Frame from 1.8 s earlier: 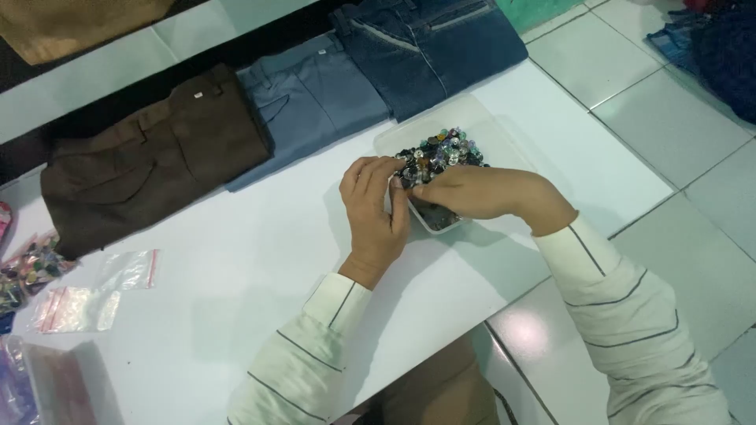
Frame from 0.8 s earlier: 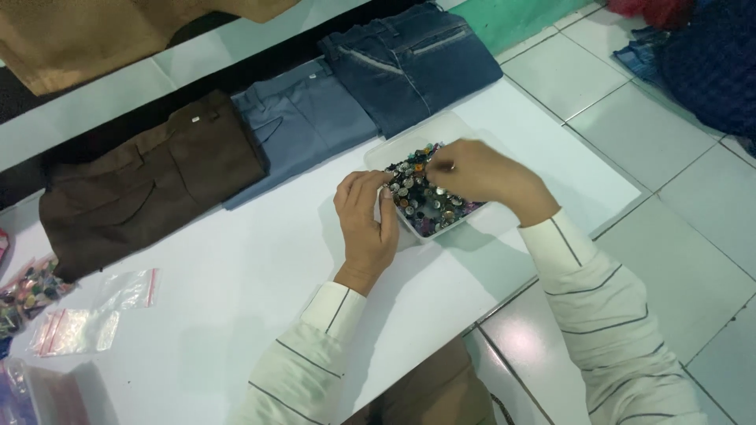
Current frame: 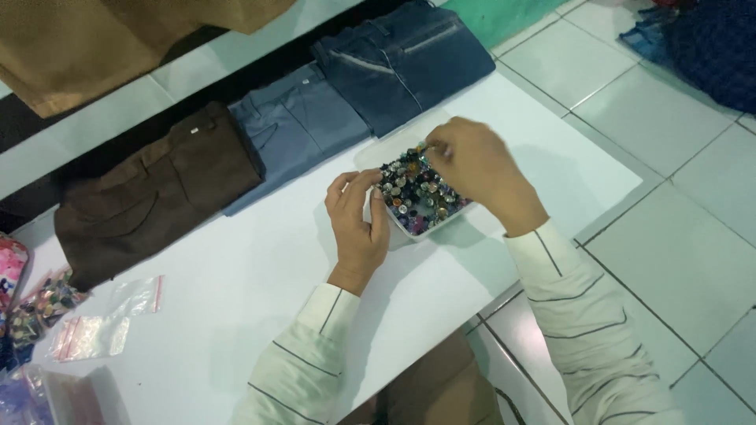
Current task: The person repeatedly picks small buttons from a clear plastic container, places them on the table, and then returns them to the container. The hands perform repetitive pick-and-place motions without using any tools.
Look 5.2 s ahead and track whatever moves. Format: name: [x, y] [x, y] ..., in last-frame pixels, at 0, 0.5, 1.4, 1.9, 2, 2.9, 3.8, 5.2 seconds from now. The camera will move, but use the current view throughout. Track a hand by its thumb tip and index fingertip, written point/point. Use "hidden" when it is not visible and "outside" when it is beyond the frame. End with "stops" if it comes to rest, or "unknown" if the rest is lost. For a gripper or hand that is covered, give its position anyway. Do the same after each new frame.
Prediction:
left hand: [374, 191]/[382, 179] [373, 189]/[382, 179] [376, 192]/[384, 180] [378, 190]/[386, 177] [378, 190]/[386, 177] [399, 177]/[407, 167] [406, 173]/[410, 171] [400, 177]/[404, 148]
right hand: [431, 153]/[428, 147] [427, 160]/[424, 168] [446, 156]/[431, 156] [445, 143]/[435, 131] [445, 138]/[435, 128] [444, 168]/[430, 154] [449, 137]/[431, 123] [428, 161]/[410, 141]

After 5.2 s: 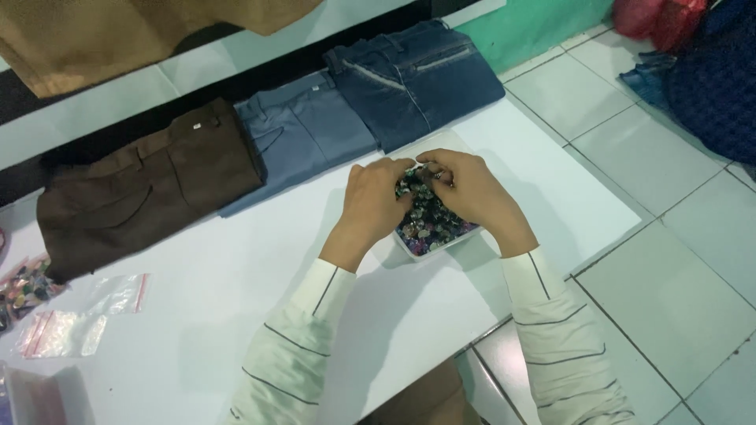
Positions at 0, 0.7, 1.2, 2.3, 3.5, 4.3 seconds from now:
small purple buttons: hidden hidden hidden hidden [390, 192] [223, 274]
left hand: [406, 194]/[412, 166] [401, 172]/[414, 165] [415, 187]/[421, 173] [414, 186]/[419, 175] [391, 196]/[392, 183] [225, 279]/[226, 266]
right hand: [435, 182]/[419, 159] [424, 202]/[414, 190] [435, 172]/[422, 152] [455, 197]/[443, 185] [411, 187]/[401, 176] [233, 277]/[229, 269]

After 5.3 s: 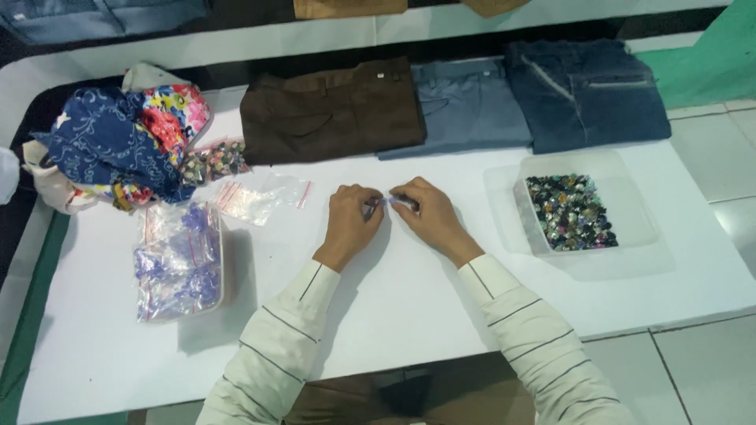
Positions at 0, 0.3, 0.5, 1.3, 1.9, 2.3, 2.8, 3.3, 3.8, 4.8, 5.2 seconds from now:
small purple buttons: hidden hidden hidden hidden hidden hidden [583, 180] [562, 198] [572, 191] [442, 209] [390, 211]
left hand: [378, 207]/[380, 198] [382, 206]/[382, 198] [386, 207]/[385, 195] [439, 217]/[453, 204] [564, 200]/[580, 193] [585, 178]/[596, 171] [597, 190]/[599, 177] [577, 198]/[583, 189] [568, 198]/[575, 190] [437, 219]/[445, 208] [378, 221]/[380, 213]
right hand: [394, 205]/[389, 194] [396, 201]/[390, 194] [401, 201]/[394, 190] [485, 239]/[475, 220] [573, 203]/[562, 197] [571, 201]/[573, 203] [612, 175]/[597, 177] [591, 221]/[585, 224] [604, 193]/[598, 184] [450, 217]/[444, 207] [393, 216]/[389, 209]

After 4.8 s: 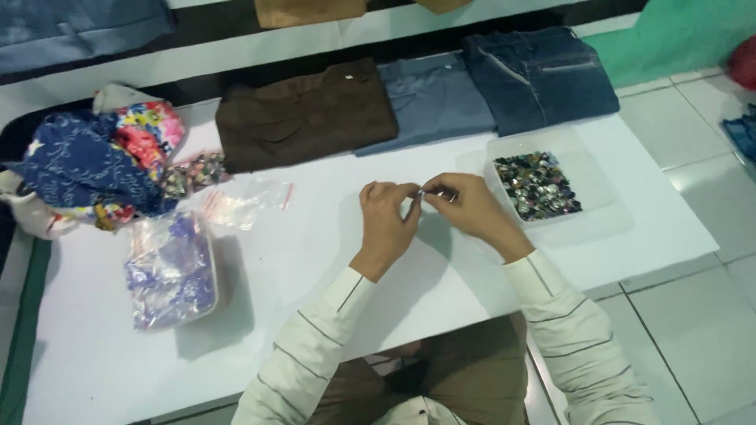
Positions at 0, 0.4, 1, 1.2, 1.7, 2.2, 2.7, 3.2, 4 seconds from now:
small purple buttons: [421, 192] [373, 201] stops
left hand: [416, 201]/[422, 190] [361, 210]/[363, 203] [362, 210]/[363, 203] [363, 208]/[361, 198] [366, 203]/[361, 195] [372, 205]/[371, 194] [418, 231]/[426, 223] [533, 209]/[544, 200] [542, 147]/[550, 147]
right hand: [427, 197]/[422, 189] [374, 203]/[371, 198] [377, 203]/[372, 196] [378, 203]/[374, 194] [378, 201]/[374, 191] [384, 204]/[380, 191] [427, 229]/[416, 206] [572, 200]/[560, 178] [574, 164]/[560, 153]

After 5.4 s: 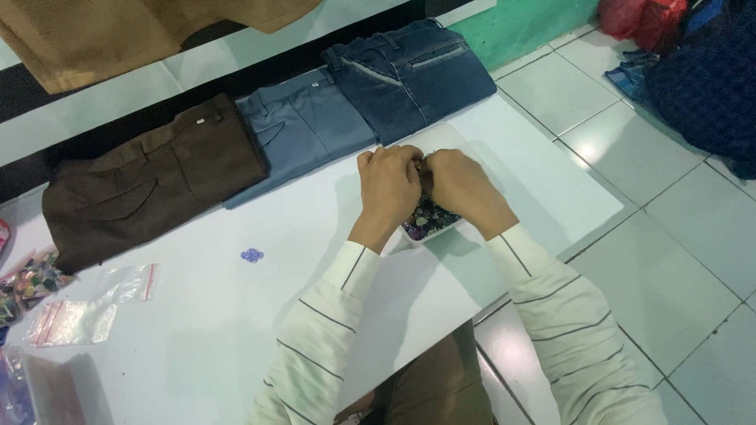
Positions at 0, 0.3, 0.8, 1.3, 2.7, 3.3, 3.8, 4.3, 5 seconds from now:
left hand: [407, 166]/[420, 159] [407, 166]/[419, 160] [420, 166]/[425, 156] [418, 164]/[420, 155] [415, 172]/[419, 164] [410, 167]/[414, 154] [408, 166]/[411, 158] [407, 166]/[411, 156] [402, 160]/[406, 150]
right hand: [439, 177]/[433, 182] [437, 176]/[437, 180] [434, 158]/[432, 155] [448, 186]/[445, 179] [443, 171]/[438, 179] [429, 158]/[414, 147] [434, 171]/[422, 160] [426, 175]/[420, 158] [427, 160]/[418, 152]

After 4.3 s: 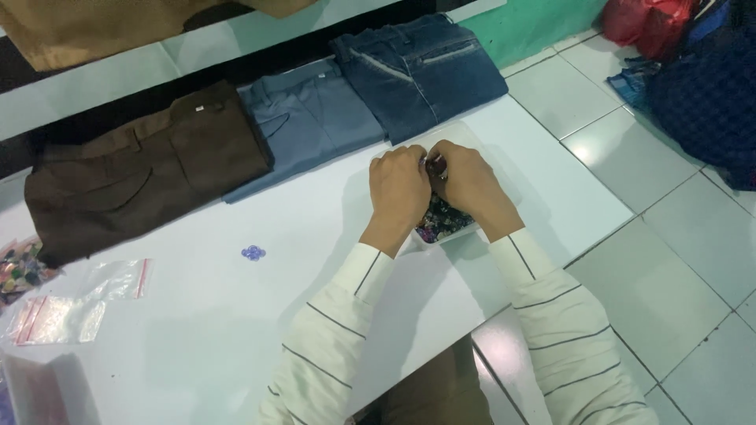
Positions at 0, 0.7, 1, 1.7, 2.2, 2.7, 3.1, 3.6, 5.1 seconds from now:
small purple buttons: [420, 162] [417, 157] [421, 157] [429, 150] [318, 200] [251, 274] [251, 272] [253, 271] hidden
left hand: [417, 167]/[422, 157] [413, 161]/[416, 151] [413, 163]/[417, 153] [421, 159]/[425, 147] [324, 205]/[320, 192] [250, 286]/[246, 276] [254, 280]/[251, 274] [240, 277]/[244, 259] [299, 285]/[309, 271]
right hand: [437, 178]/[431, 160] [439, 162]/[429, 153] [444, 166]/[428, 154] [438, 152]/[429, 141] [323, 203]/[313, 193] [263, 277]/[255, 268] [257, 277]/[248, 271] [256, 262]/[251, 254] [325, 304]/[314, 288]

